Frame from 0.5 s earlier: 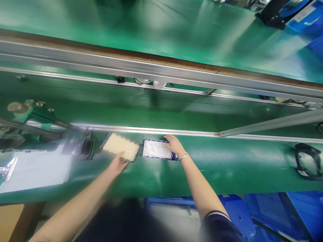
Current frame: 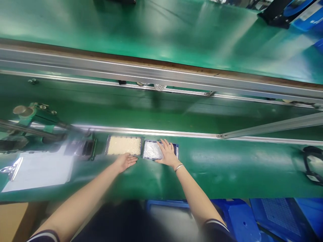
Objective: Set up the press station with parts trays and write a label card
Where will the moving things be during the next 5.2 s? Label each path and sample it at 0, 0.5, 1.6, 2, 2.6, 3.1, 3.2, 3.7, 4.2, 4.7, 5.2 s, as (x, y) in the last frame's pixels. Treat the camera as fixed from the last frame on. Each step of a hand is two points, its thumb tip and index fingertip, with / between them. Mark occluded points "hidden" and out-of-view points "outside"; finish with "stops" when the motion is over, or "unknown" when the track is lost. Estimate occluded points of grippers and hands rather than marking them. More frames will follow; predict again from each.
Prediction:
left hand: (131, 154)/(134, 156) (130, 154)/(135, 156) (26, 176)/(23, 164) (25, 175)/(24, 164) (26, 175)/(26, 164) (26, 176)/(26, 165) (26, 176)/(27, 165) (25, 177)/(26, 167) stops
right hand: (156, 161)/(157, 143) (156, 160)/(155, 143) (54, 179)/(55, 167) (61, 175)/(58, 166) (64, 173)/(56, 166) (64, 174)/(55, 166) (64, 173)/(56, 166) (65, 174)/(58, 165) (64, 173)/(59, 166) stops

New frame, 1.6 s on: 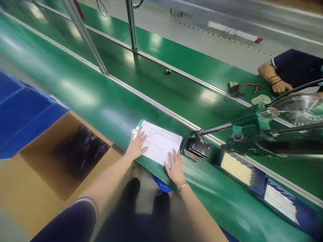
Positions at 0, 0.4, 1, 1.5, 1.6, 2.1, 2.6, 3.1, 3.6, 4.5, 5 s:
left hand: (147, 147)/(147, 135) (145, 145)/(146, 135) (145, 145)/(145, 135) (144, 145)/(145, 136) (144, 145)/(145, 136) (143, 145)/(145, 137) (143, 145)/(144, 138) (143, 145)/(144, 138) (143, 145)/(144, 139) (139, 146)/(137, 137) unknown

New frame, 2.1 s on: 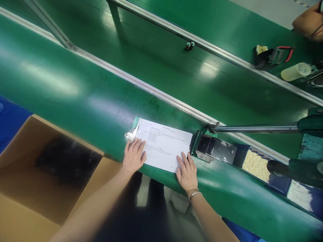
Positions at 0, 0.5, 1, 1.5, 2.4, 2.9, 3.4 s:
left hand: (144, 152)/(145, 141) (144, 152)/(144, 142) (144, 152)/(144, 142) (143, 152)/(144, 143) (138, 154)/(135, 145) unknown
right hand: (179, 167)/(177, 156) (179, 167)/(177, 156) (179, 167)/(177, 157) (179, 167)/(177, 157) (179, 168)/(177, 157) (178, 170)/(178, 159) (200, 221)/(201, 206)

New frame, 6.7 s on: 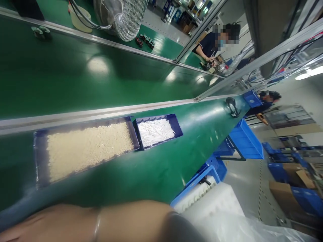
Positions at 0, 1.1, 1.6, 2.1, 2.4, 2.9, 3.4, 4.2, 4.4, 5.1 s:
dark blue tray of cream parts: (88, 149) (88, 149) (88, 149) (88, 149) (93, 149) (72, 176) (46, 194) (47, 180) (40, 179) (39, 187)

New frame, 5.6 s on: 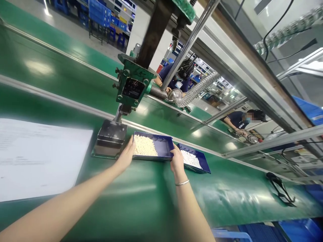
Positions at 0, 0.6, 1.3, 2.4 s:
left hand: (134, 142)/(133, 135) (144, 155)/(133, 136) (143, 152)/(134, 133) (145, 148)/(137, 132)
right hand: (172, 150)/(169, 141) (153, 143)/(153, 143) (146, 141)/(145, 142) (164, 155)/(163, 150)

